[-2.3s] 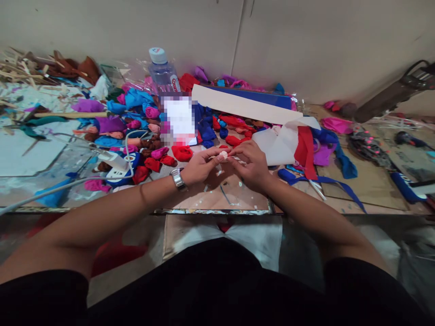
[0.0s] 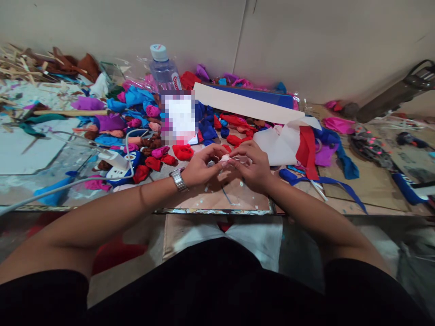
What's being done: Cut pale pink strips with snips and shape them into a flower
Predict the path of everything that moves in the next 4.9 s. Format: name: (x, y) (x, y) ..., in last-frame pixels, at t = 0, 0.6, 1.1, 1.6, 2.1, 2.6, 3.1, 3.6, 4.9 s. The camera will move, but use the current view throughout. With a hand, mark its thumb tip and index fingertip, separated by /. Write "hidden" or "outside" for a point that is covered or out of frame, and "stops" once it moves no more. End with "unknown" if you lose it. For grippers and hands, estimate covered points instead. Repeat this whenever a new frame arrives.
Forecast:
left hand: (229, 164)/(227, 154) (228, 161)/(225, 153) (228, 158)/(225, 152) (229, 158)/(226, 151) (227, 155)/(225, 149) (229, 157)/(228, 152) (227, 155)/(228, 148) (228, 156)/(227, 152) (230, 160)/(224, 165)
right hand: (229, 161)/(230, 157) (228, 161)/(231, 159) (229, 159)/(229, 157) (228, 159)/(230, 156) (228, 161)/(229, 157) (228, 160)/(231, 158) (229, 159)/(230, 157) (229, 159)/(230, 156) (238, 155)/(234, 146)

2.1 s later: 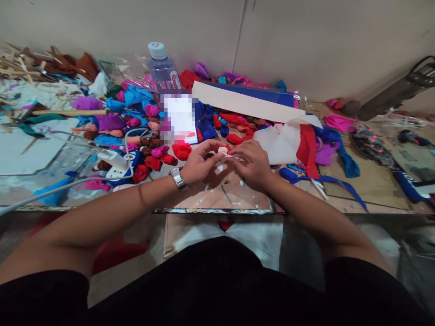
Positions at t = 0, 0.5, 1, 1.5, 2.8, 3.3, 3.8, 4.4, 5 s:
left hand: (226, 154)/(224, 148) (228, 156)/(228, 151) (227, 154)/(228, 147) (228, 155)/(227, 151) (230, 159)/(224, 164) (229, 159)/(226, 150) (227, 156)/(225, 151) (227, 155)/(226, 150) (229, 158)/(229, 154)
right hand: (227, 160)/(229, 156) (228, 159)/(231, 158) (229, 158)/(230, 157) (228, 158)/(230, 155) (238, 154)/(233, 145) (227, 162)/(225, 153) (230, 159)/(232, 158) (229, 159)/(230, 158) (229, 162)/(222, 153)

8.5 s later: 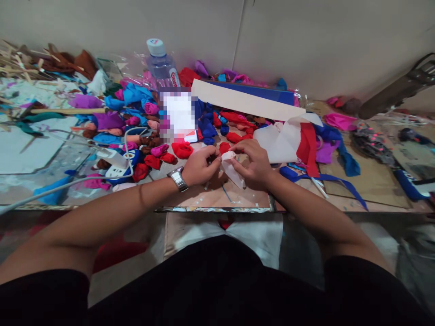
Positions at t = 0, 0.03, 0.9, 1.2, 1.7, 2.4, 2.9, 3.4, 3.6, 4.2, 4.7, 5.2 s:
left hand: (222, 159)/(219, 161) (222, 159)/(219, 162) (221, 156)/(219, 162) (220, 153)/(219, 160) (216, 154)/(216, 162) (220, 155)/(217, 162) (221, 157)/(222, 152) (228, 160)/(229, 151) (228, 161)/(231, 152) (226, 154)/(226, 149) stops
right hand: (230, 161)/(231, 154) (230, 161)/(231, 154) (231, 164)/(229, 157) (230, 168)/(227, 158) (231, 171)/(227, 163) (232, 168)/(229, 159) (231, 164)/(229, 157) (228, 163)/(232, 151) (227, 163)/(232, 151) (229, 159)/(231, 158) stops

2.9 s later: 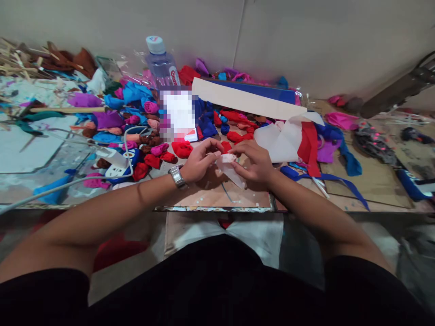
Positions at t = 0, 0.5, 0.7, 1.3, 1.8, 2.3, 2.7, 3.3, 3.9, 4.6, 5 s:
pale pink strip rolled into a flower: (228, 162) (229, 161) (229, 161) (224, 156) stops
left hand: (222, 156)/(222, 152) (228, 159)/(229, 150) (229, 160)/(232, 151) (226, 153)/(227, 148) (226, 153)/(227, 149) (230, 158)/(226, 151) (226, 151)/(224, 146) (227, 154)/(228, 149) (225, 151)/(224, 145) (225, 151)/(223, 145) (226, 154)/(226, 149)

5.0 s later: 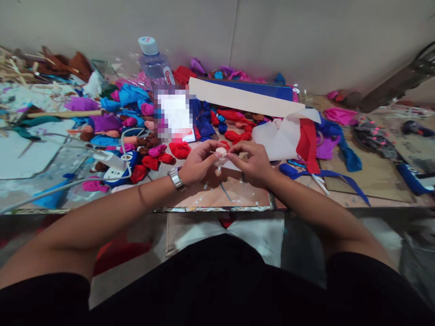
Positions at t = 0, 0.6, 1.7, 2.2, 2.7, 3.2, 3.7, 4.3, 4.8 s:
left hand: (223, 153)/(224, 148) (223, 154)/(224, 144) (221, 148)/(215, 148) (223, 151)/(215, 148) (220, 153)/(214, 150) (218, 153)/(213, 150) (214, 155)/(213, 151) (221, 151)/(216, 157) (219, 155)/(214, 156)
right hand: (227, 155)/(228, 156) (226, 161)/(220, 151) (231, 152)/(232, 142) (230, 155)/(232, 143) (229, 158)/(231, 145) (232, 156)/(232, 143) (229, 158)/(230, 147) (229, 160)/(226, 153) (230, 155)/(232, 145)

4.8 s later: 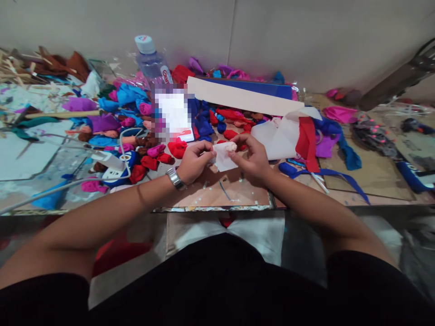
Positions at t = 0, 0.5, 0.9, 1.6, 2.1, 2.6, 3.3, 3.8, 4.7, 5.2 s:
left hand: (218, 154)/(213, 155) (217, 149)/(214, 153) (214, 148)/(213, 155) (216, 146)/(215, 158) (217, 142)/(217, 158) (216, 141)/(216, 154) (221, 151)/(217, 146) (226, 158)/(227, 150) (226, 157)/(224, 149) (222, 157)/(224, 152)
right hand: (228, 154)/(231, 144) (229, 155)/(231, 144) (231, 156)/(230, 145) (229, 160)/(227, 148) (228, 158)/(227, 146) (228, 157)/(227, 145) (226, 159)/(222, 147) (223, 160)/(226, 144) (224, 156)/(228, 156) (223, 157)/(229, 157)

